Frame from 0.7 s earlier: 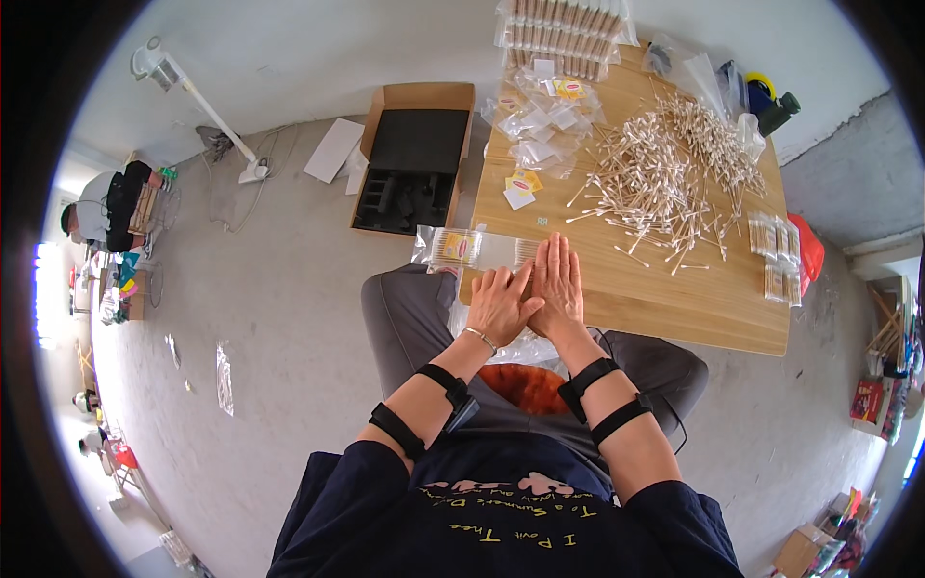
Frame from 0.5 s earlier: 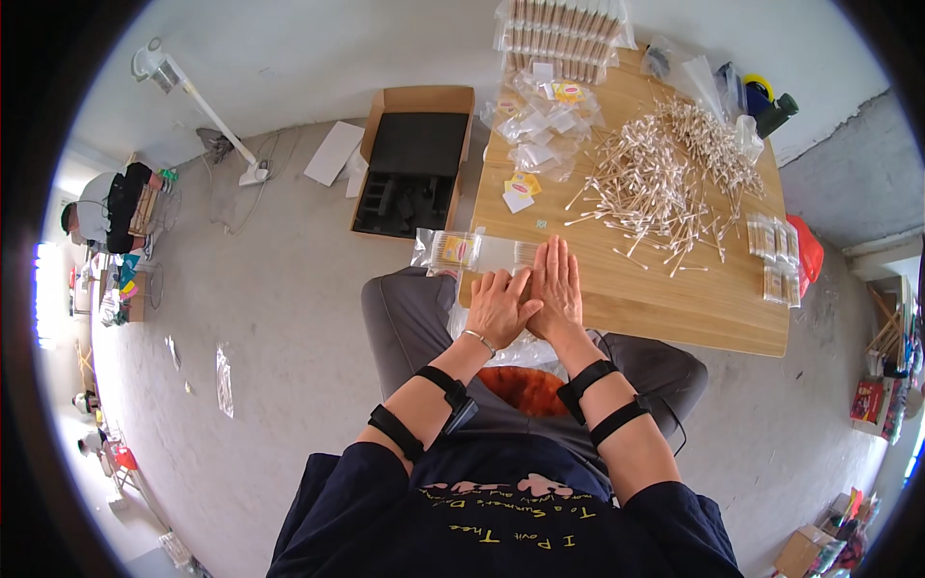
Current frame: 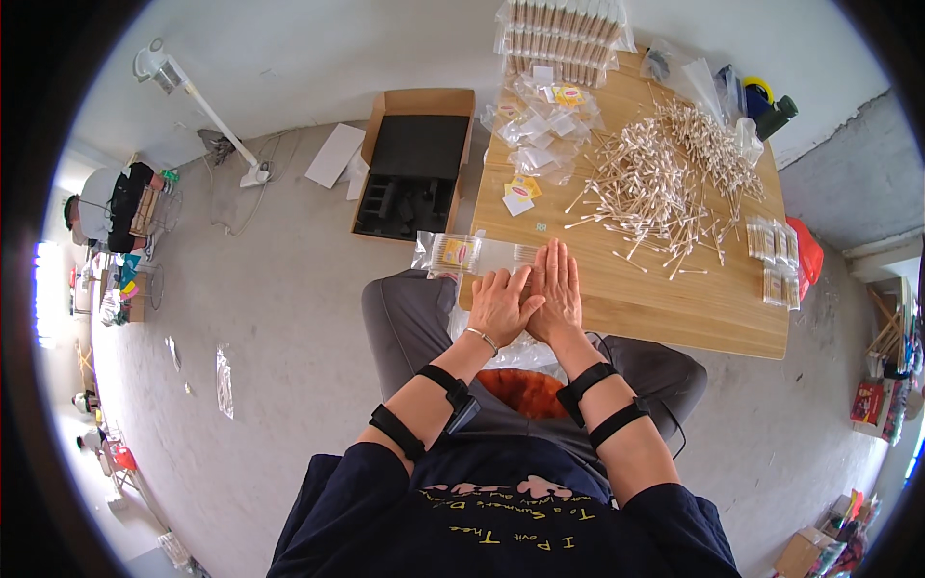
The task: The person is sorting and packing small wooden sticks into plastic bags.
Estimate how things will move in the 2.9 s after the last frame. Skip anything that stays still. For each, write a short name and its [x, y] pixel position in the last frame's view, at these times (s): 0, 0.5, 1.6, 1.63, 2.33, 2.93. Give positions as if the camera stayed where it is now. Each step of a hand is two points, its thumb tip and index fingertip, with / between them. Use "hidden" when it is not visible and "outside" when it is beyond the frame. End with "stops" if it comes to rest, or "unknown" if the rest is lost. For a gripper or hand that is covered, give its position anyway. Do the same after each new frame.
left hand: [545, 299]/[527, 265] [545, 293]/[527, 258] [531, 268]/[524, 252] [528, 262]/[523, 249] [507, 253]/[513, 231] unknown

